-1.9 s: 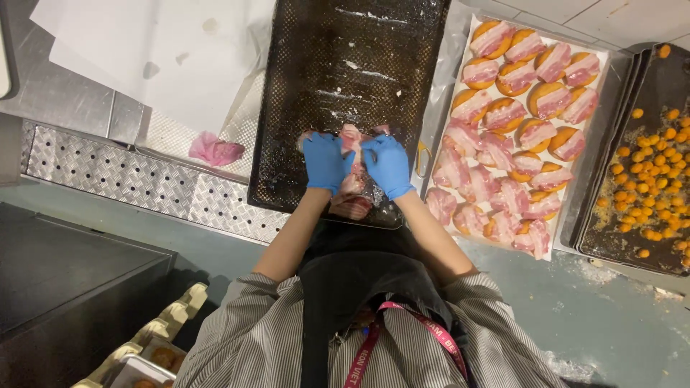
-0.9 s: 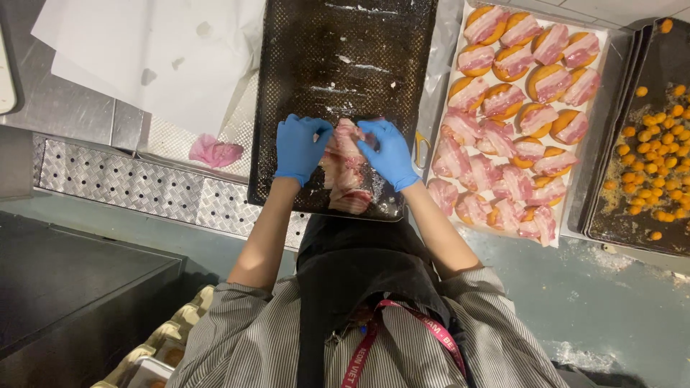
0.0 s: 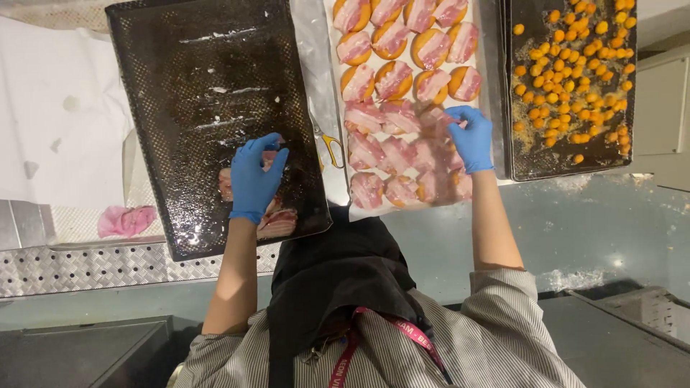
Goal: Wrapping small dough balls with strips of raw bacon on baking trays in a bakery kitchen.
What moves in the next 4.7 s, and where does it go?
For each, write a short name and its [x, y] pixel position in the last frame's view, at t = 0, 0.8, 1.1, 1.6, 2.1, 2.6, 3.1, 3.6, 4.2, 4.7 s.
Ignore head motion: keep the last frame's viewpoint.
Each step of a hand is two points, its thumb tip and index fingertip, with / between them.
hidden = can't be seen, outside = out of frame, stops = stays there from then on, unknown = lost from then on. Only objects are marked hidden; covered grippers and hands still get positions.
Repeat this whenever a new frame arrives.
raw bacon strip: hidden [243, 163] [239, 167] [243, 169] [252, 169] [246, 174] [258, 161] [456, 122] stops
left hand: [285, 151]/[277, 137] [214, 166]/[203, 158] [238, 180]/[232, 167] [238, 171]/[237, 173] [250, 166]/[250, 164] [246, 153]/[242, 154] [243, 158]/[232, 137] [243, 160]/[237, 147] [243, 165]/[237, 155] [245, 165]/[238, 155]
right hand: [449, 120]/[447, 112] [434, 104]/[439, 95] [356, 133]/[356, 125] [291, 166]/[289, 159] [288, 169]/[286, 162] [286, 164]/[284, 158] [274, 154]/[276, 145] [469, 113]/[477, 115] [463, 110]/[470, 106] [456, 121]/[462, 118]

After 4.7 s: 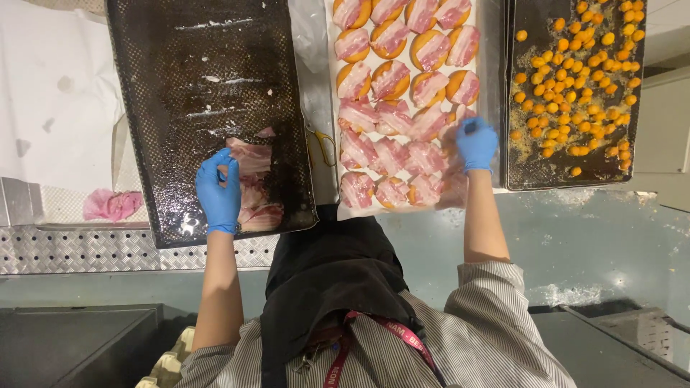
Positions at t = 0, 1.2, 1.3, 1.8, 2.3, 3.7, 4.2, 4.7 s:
raw bacon strip: [460, 123] [467, 122] [466, 119] [466, 127] [457, 127] [433, 122] stops
raw bacon strip: hidden hidden hidden hidden hidden [233, 162] [341, 79] [351, 69]
left hand: [235, 163]/[228, 153] [221, 166]/[212, 155] [221, 164]/[213, 155] [220, 165]/[214, 155] [219, 165]/[212, 154] [228, 162]/[225, 157] [220, 172]/[207, 160] [209, 189]/[196, 182]
right hand: [458, 125]/[465, 122] [487, 111]/[488, 115] [482, 106]/[488, 103] [480, 132]/[490, 126] [456, 119]/[465, 110] [237, 170]/[225, 139] [337, 82]/[347, 77] [348, 55]/[350, 50]

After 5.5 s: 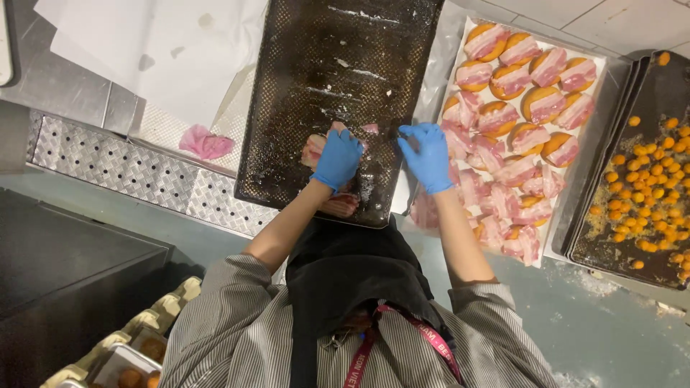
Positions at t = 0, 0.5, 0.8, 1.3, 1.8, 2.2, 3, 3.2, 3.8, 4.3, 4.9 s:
raw bacon strip: [342, 134] [359, 148] [376, 142] [518, 118] [502, 99] [498, 122] stops
raw bacon strip: hidden hidden hidden hidden hidden hidden [330, 153] [334, 158] [332, 158] [334, 160] [371, 162]
left hand: [351, 153]/[351, 150] [354, 150]/[352, 145] [369, 146]/[362, 132] [344, 147]/[333, 131] [321, 161]/[309, 149] [312, 156]/[305, 145] [316, 149]/[313, 147] [329, 159]/[325, 155] [330, 158]/[328, 151] [336, 163]/[330, 155] [314, 153]/[311, 152]
right hand: [401, 141]/[403, 129] [360, 156]/[363, 147] [383, 148]/[385, 140] [528, 119]/[536, 118] [499, 101]/[505, 89] [434, 125]/[439, 111] [345, 154]/[345, 144] [332, 163]/[332, 146] [334, 158]/[341, 155] [339, 164]/[338, 154] [390, 162]/[390, 159]

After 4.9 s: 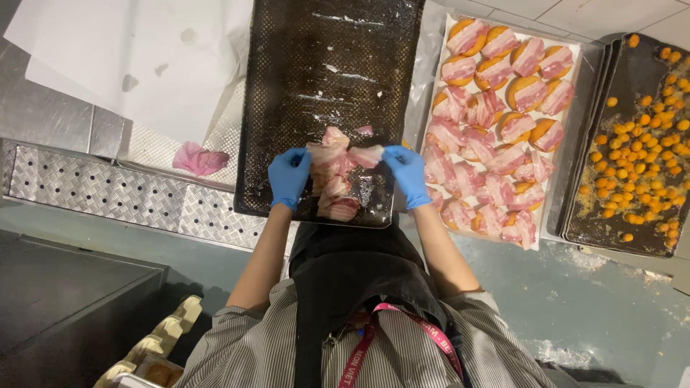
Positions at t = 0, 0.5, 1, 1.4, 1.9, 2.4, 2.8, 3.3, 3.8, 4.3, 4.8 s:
raw bacon strip: [365, 156] [510, 119] [519, 114] stops
raw bacon strip: [325, 154] [321, 152] [320, 159] [333, 156] [448, 141] [549, 133] [547, 129] [549, 120] stops
raw bacon strip: hidden hidden hidden hidden hidden hidden hidden hidden hidden [320, 169] [360, 162]
left hand: [309, 153]/[305, 152] [308, 162]/[303, 161] [314, 164]/[310, 162] [326, 155]/[326, 151] [327, 147]/[327, 140] [321, 152]/[321, 146] [308, 154]/[307, 147] [304, 152]/[299, 145] [307, 155]/[301, 150] [319, 160]/[316, 158] [318, 159]/[315, 159]
right hand: [385, 155]/[385, 152] [525, 114]/[521, 112] [531, 129]/[538, 127] [354, 153]/[352, 125] [451, 137]/[453, 135] [566, 128]/[569, 126] [565, 130]/[574, 131] [487, 125]/[494, 118] [360, 147]/[362, 138] [313, 173]/[318, 163] [373, 163]/[373, 160]

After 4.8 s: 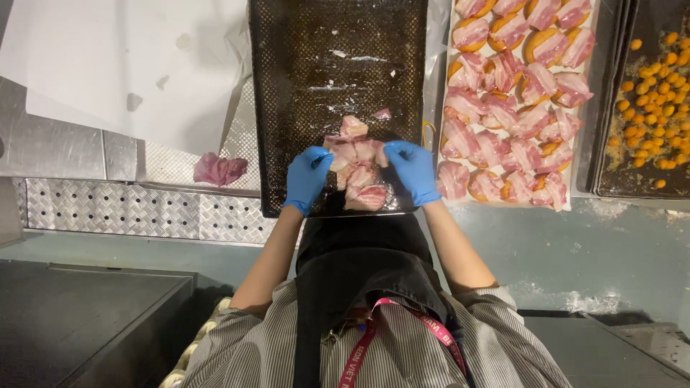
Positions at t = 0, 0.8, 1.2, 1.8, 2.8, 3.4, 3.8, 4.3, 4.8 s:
raw bacon strip: [372, 153] [455, 14] [456, 24] stops
raw bacon strip: [340, 158] [336, 160] [337, 148] [471, 47] [494, 22] stops
raw bacon strip: hidden [341, 133] [341, 133] [341, 133] [341, 133] [322, 142] [331, 146] [331, 146] [326, 149]
left hand: [331, 158]/[327, 158] [330, 159]/[324, 160] [337, 144]/[334, 143] [357, 128]/[351, 116] [319, 145]/[306, 136] [310, 142]/[299, 135] [334, 150]/[326, 141] [322, 152]/[324, 143] [324, 151]/[320, 147]
right hand: [386, 152]/[385, 149] [474, 9]/[472, 11] [420, 46]/[418, 41] [474, 47]/[479, 40] [411, 75]/[410, 64] [335, 140]/[333, 135] [335, 144]/[337, 139] [329, 148]/[331, 141] [333, 146]/[330, 144]

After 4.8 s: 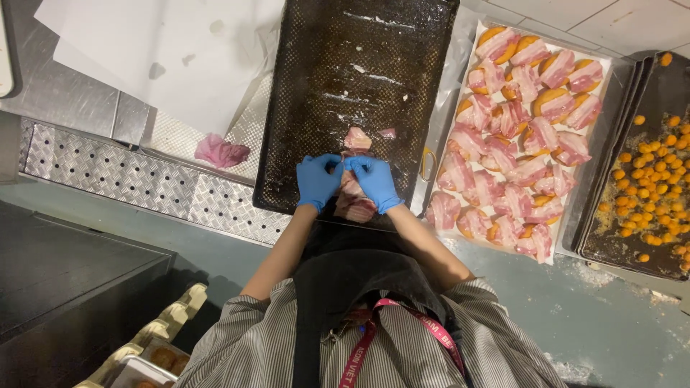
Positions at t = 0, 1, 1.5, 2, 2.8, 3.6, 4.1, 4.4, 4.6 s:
raw bacon strip: [345, 165] [352, 166] [491, 146] [570, 96] [566, 102] stops
raw bacon strip: hidden hidden [366, 159] [373, 159] [378, 156] [587, 118] [590, 104] [604, 107] [604, 107]
left hand: [342, 165]/[339, 161] [336, 157]/[332, 154] [344, 160]/[339, 159] [351, 159]/[346, 156] [364, 152]/[362, 147] [353, 161]/[348, 153] [340, 162]/[337, 155] [355, 148]/[351, 141] [356, 138]/[352, 133]
right hand: [351, 163]/[349, 160] [365, 160]/[366, 156] [509, 151]/[509, 149] [586, 104]/[585, 105] [375, 163]/[372, 145] [597, 112]/[601, 113] [592, 115]/[610, 116] [547, 122]/[570, 113] [460, 139]/[468, 127]

